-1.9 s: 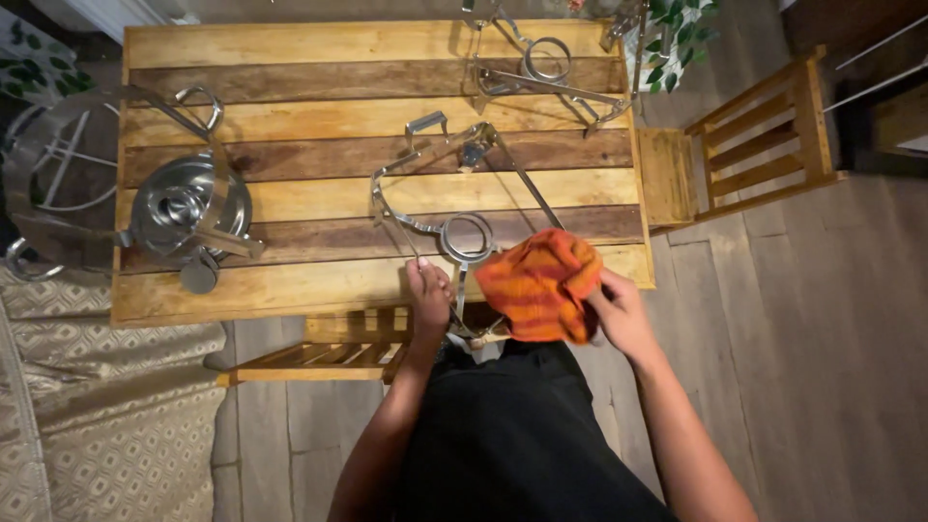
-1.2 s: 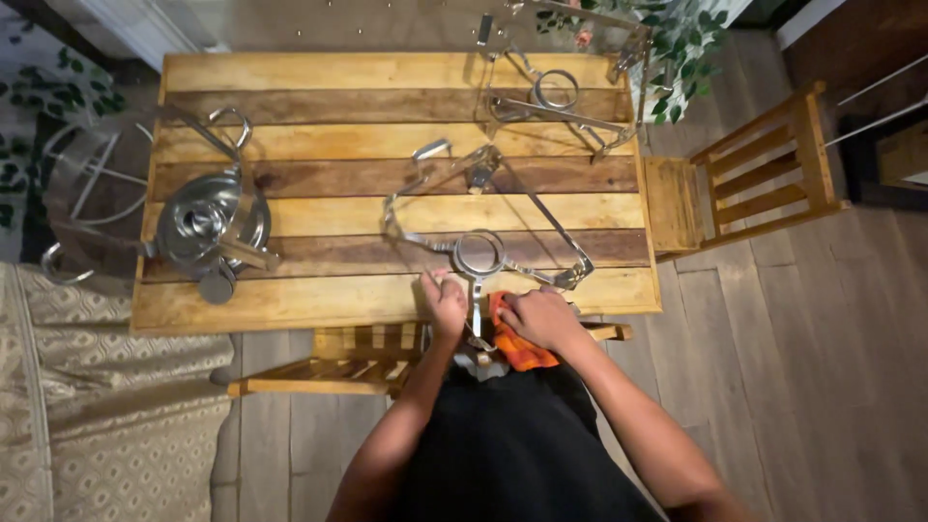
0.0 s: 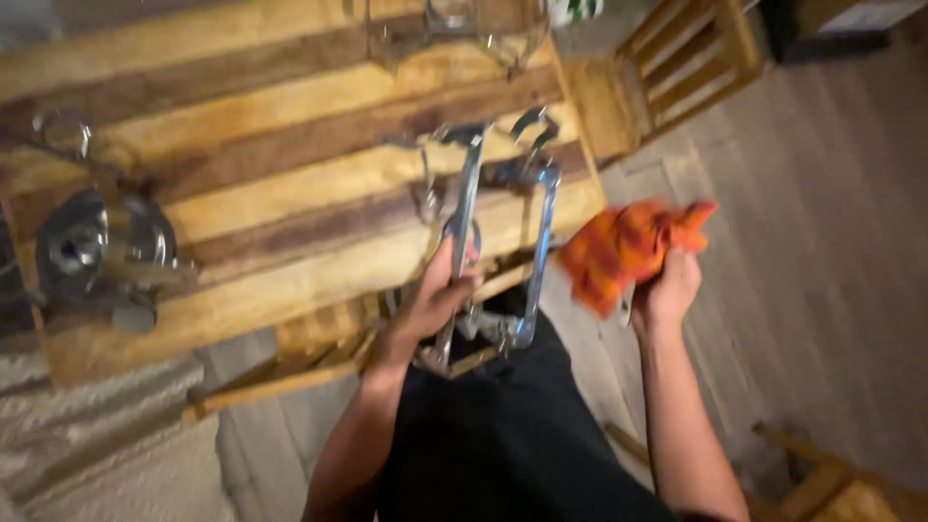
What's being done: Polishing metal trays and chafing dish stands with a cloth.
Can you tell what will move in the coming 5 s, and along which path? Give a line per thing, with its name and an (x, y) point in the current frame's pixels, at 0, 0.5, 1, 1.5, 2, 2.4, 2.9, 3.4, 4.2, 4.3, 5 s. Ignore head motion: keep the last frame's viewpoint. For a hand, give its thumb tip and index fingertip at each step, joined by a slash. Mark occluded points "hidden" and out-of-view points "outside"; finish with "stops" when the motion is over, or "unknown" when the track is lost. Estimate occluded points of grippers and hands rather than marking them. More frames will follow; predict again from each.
orange striped cloth: (626, 248) (503, 218) (536, 250) (517, 244) (540, 204) (512, 242) (508, 273) (553, 227) (568, 286) (586, 282) (609, 286)
rectangular metal chafing dish stand: (486, 244) (537, 264) (543, 257) (517, 245) (499, 236) (492, 231) (492, 232) (416, 245) (477, 206) (490, 215) (510, 242)
left hand: (480, 279)/(477, 256) (524, 326)/(527, 280) (522, 313)/(523, 267) (495, 288)/(495, 249) (476, 270)/(474, 247) (480, 255)/(473, 241) (491, 239)/(487, 226) (436, 266)/(421, 253) (499, 279)/(504, 250) (512, 290)/(525, 264) (520, 338)/(520, 305)
right hand: (667, 242)/(653, 236) (507, 246)/(514, 231) (514, 268)/(516, 264) (501, 284)/(501, 278) (571, 214)/(576, 205) (526, 263)/(523, 251) (534, 282)/(528, 268) (622, 241)/(608, 202) (625, 276)/(612, 258) (631, 284)/(620, 264) (642, 281)/(635, 273)

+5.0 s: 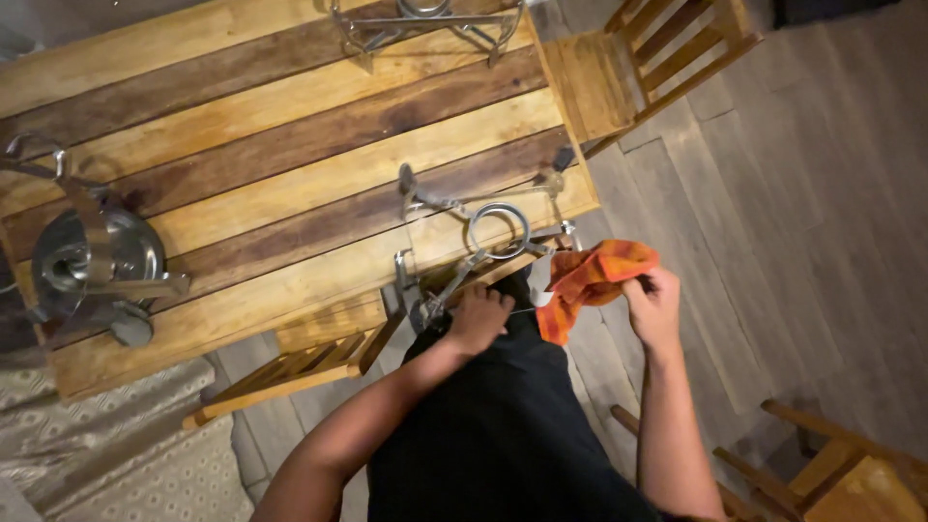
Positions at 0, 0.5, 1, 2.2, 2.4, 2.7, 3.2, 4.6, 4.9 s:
orange striped cloth: (592, 281) (602, 273) (583, 274) (552, 269) (563, 271) (829, 342) (560, 257) (571, 381) (822, 309)
rectangular metal chafing dish stand: (493, 239) (496, 259) (492, 256) (490, 240) (490, 240) (495, 263) (498, 265) (472, 268) (479, 287)
left hand: (508, 335)/(507, 301) (479, 302)/(475, 264) (494, 306)/(492, 265) (547, 286)/(545, 252) (567, 262)/(567, 233) (509, 261)/(497, 227) (490, 262)/(487, 246) (494, 267)/(488, 235) (496, 277)/(492, 256)
right hand: (624, 275)/(617, 266) (634, 278)/(636, 272) (628, 300)/(634, 292) (560, 298)/(559, 285) (560, 314)/(549, 307) (863, 372)/(872, 337) (577, 287)/(572, 285) (559, 353)/(556, 344) (725, 329)/(734, 312)

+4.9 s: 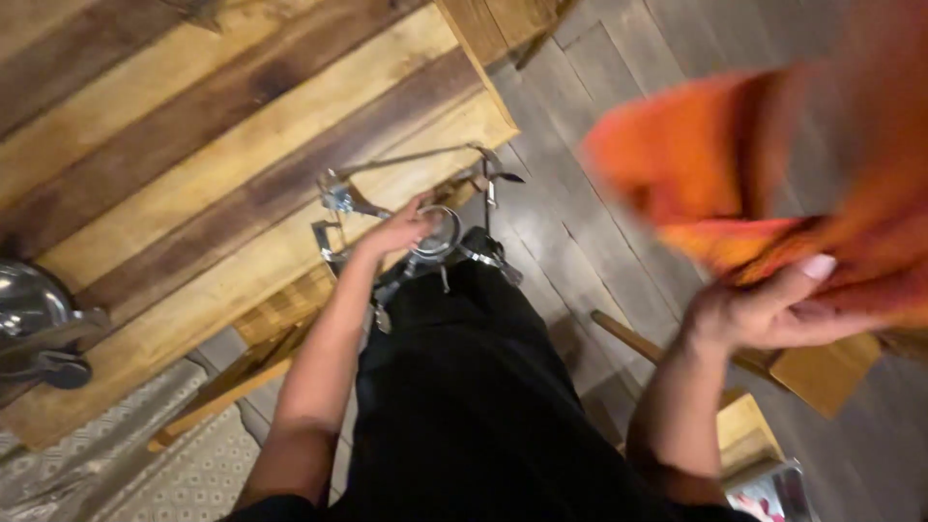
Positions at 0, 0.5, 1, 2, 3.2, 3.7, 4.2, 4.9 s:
orange striped cloth: (776, 188) (526, 287) (514, 322) (490, 292) (534, 256) (592, 312) (700, 324) (422, 470)
rectangular metal chafing dish stand: (428, 232) (425, 223) (426, 215) (395, 254) (391, 302) (461, 303) (532, 295) (348, 428)
left hand: (442, 218)/(436, 193) (453, 217)/(446, 191) (427, 201)/(418, 197) (365, 275)/(345, 277) (339, 334)/(321, 258) (382, 291)/(396, 309) (499, 377)/(484, 367) (424, 513)/(394, 491)
right hand: (677, 230)/(686, 209) (531, 287)/(527, 273) (533, 349)/(533, 321) (514, 277)/(506, 268) (507, 309)/(521, 278) (562, 353)/(563, 333) (663, 334)/(639, 312) (431, 497)/(411, 483)

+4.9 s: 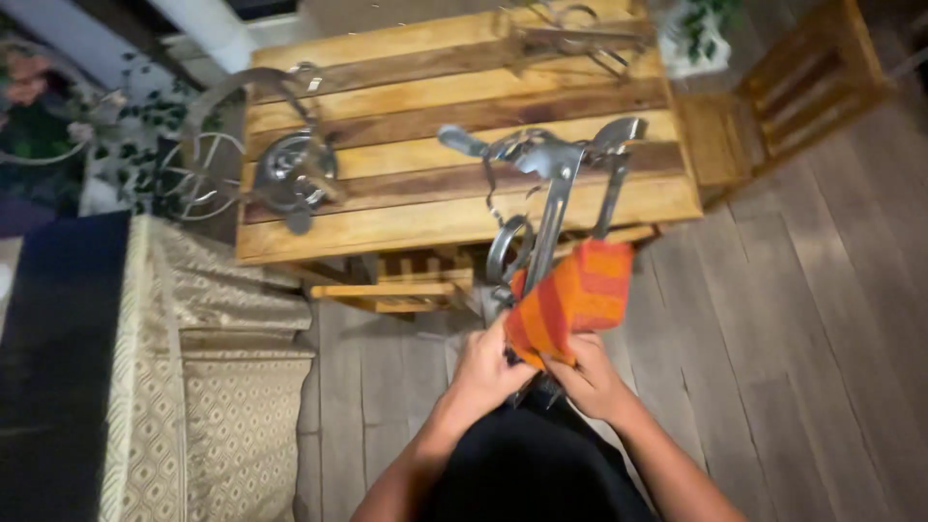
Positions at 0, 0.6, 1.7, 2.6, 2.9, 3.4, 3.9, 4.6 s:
orange striped cloth: (571, 299) (538, 265) (443, 205) stops
rectangular metal chafing dish stand: (544, 239) (399, 259) (346, 465) (139, 517) outside outside outside outside
left hand: (541, 356)/(530, 324) (384, 342)/(372, 337) outside outside outside outside outside outside
right hand: (546, 357)/(536, 339) (513, 220)/(517, 205) (368, 385)/(385, 379) (144, 471)/(152, 465) (48, 477)/(51, 473) (2, 509)/(23, 503) outside/(9, 518) outside

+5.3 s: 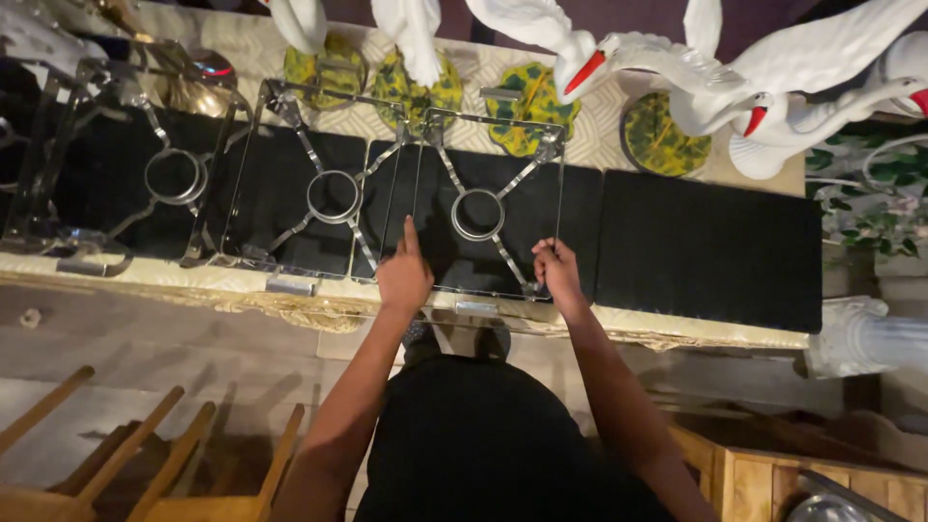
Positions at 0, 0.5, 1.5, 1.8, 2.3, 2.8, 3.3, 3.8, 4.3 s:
left hand: (421, 264)/(404, 214) (423, 258)/(403, 213) (415, 236)/(393, 194) (430, 243)/(415, 191) (512, 298)/(525, 250) outside outside outside outside
right hand: (541, 244)/(536, 250) (541, 246)/(537, 249) (532, 229)/(530, 231) (554, 229)/(567, 219) (594, 355)/(644, 342) outside outside outside outside

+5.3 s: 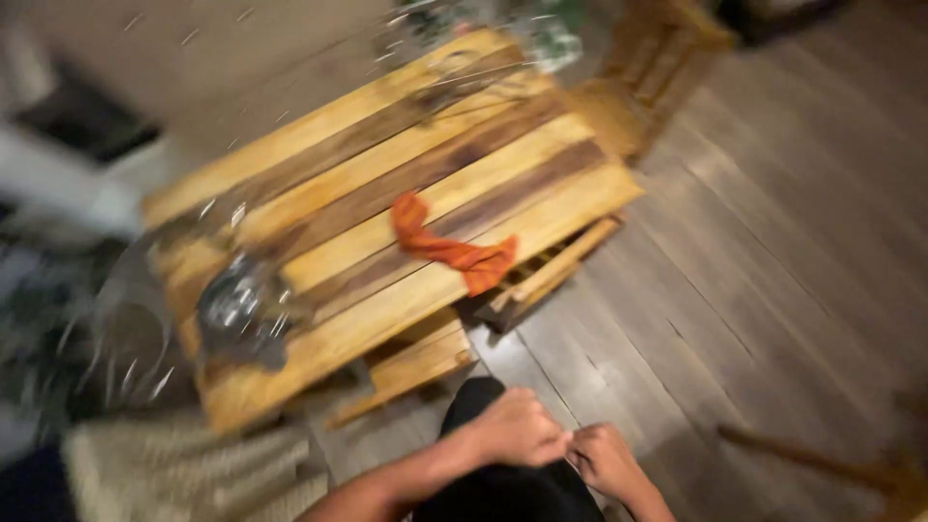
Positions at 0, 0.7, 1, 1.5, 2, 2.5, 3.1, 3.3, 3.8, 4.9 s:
orange striped cloth: (450, 249) (450, 249) (450, 249) (450, 249) (450, 249) (468, 237) (583, 1) (596, 56) (619, 102) (627, 102)
rectangular metal chafing dish stand: (461, 70) (461, 70) (461, 70) (461, 70) (461, 70) (461, 70) (461, 70) (461, 70) (461, 70) (503, 73)
left hand: (566, 440)/(541, 446) (482, 338)/(469, 351) (593, 266)/(577, 269) (783, 212)/(769, 211) (581, 259)/(574, 271) (525, 272)/(535, 294) (574, 135)/(559, 133) (575, 123)/(564, 116) (616, 151)/(590, 115) (581, 78)/(569, 69)
right hand: (571, 457)/(576, 457) (500, 336)/(509, 324) (618, 288)/(632, 284) (724, 239)/(744, 241) (568, 188)/(568, 188) (534, 250)/(516, 254) (612, 99)/(601, 70) (624, 117)/(612, 77) (650, 118)/(655, 62) (684, 68)/(667, 48)

